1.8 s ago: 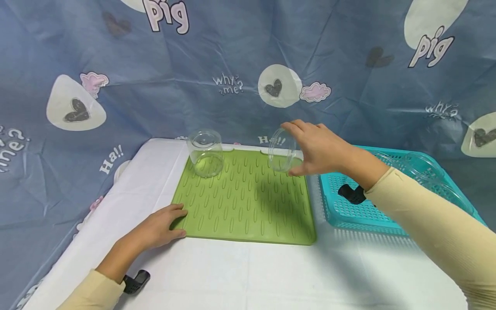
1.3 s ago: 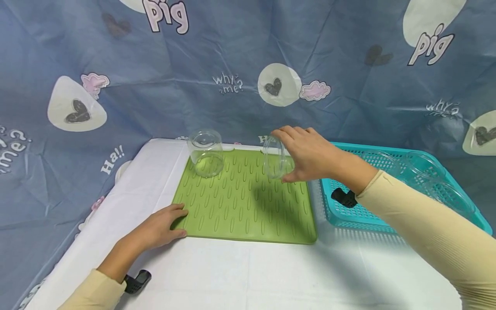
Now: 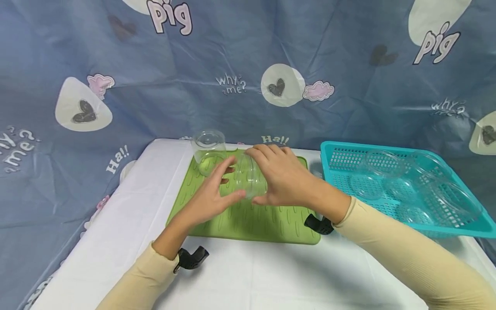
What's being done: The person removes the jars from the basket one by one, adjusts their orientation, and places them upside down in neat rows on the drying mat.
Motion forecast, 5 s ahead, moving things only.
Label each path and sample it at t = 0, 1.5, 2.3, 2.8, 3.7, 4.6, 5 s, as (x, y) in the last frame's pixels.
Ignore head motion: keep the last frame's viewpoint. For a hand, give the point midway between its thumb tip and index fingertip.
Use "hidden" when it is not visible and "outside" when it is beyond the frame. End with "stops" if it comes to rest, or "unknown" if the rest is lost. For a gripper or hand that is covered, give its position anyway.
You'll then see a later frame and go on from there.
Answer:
clear plastic jar: (252, 178) (259, 192) (259, 200) (253, 200) (256, 198) (287, 168) (281, 159)
left hand: (237, 173) (240, 183) (234, 191) (224, 184) (217, 197) (184, 216) (183, 218)
right hand: (243, 178) (252, 193) (266, 204) (271, 202) (274, 202) (293, 168) (284, 159)

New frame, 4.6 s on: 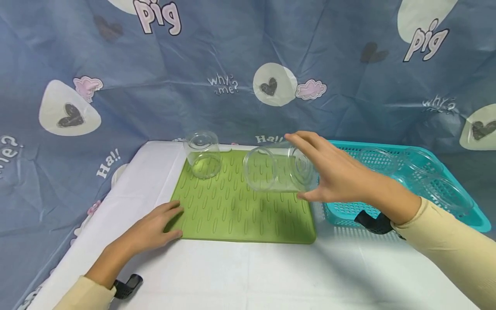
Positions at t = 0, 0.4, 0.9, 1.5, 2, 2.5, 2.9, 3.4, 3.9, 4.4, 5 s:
clear plastic jar: (280, 168) (273, 160) (269, 152) (255, 152) (248, 147) (248, 147) (246, 152) (242, 155) stops
right hand: (286, 168) (277, 160) (270, 148) (251, 146) (245, 140) (245, 138) (242, 141) (237, 144) stops

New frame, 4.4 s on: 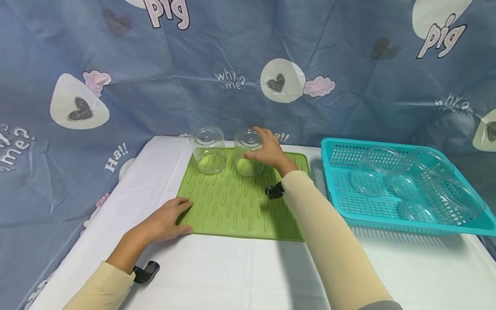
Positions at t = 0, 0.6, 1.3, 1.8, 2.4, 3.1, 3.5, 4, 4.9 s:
right hand: (242, 141) (242, 141) (242, 141) (242, 141) (242, 141) (242, 138) (270, 126) (336, 140) (381, 157)

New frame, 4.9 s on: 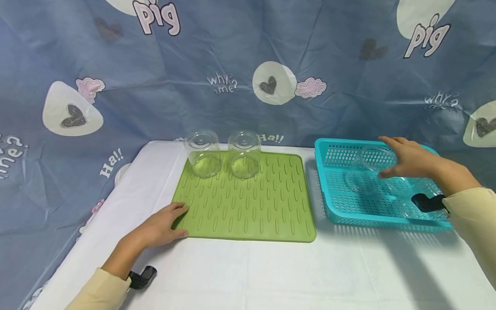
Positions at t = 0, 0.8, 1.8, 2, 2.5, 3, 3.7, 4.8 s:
clear plastic jar: (370, 170) (356, 171) (353, 167) (354, 165) (375, 153) (384, 148) (377, 141) (308, 145)
right hand: (373, 156) (358, 159) (357, 159) (357, 156) (378, 145) (389, 139) (379, 132) (307, 147)

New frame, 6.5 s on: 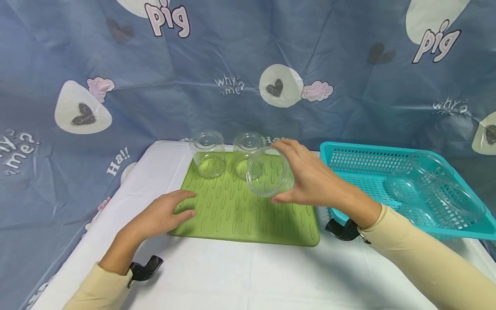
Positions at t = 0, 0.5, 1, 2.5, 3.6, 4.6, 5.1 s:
clear plastic jar: (270, 172) (258, 178) (256, 182) (253, 193) (256, 189) (271, 184) (289, 173)
left hand: (191, 202) (232, 181) (248, 178) (239, 188) (229, 179) (195, 193) (185, 207)
right hand: (266, 172) (257, 179) (248, 185) (247, 193) (273, 188) (282, 185) (296, 173)

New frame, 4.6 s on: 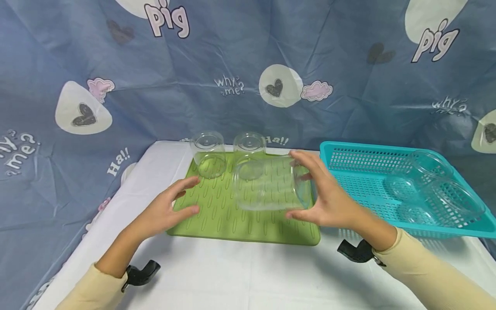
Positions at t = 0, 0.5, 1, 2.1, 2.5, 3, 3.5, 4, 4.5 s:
clear plastic jar: (271, 183) (289, 173) (300, 163) (295, 156) (291, 154) (287, 157) stops
left hand: (195, 193) (185, 207) (187, 215) (190, 217) stops
right hand: (282, 185) (296, 172) (298, 160) (288, 149) (284, 147) (281, 147) (279, 150) stops

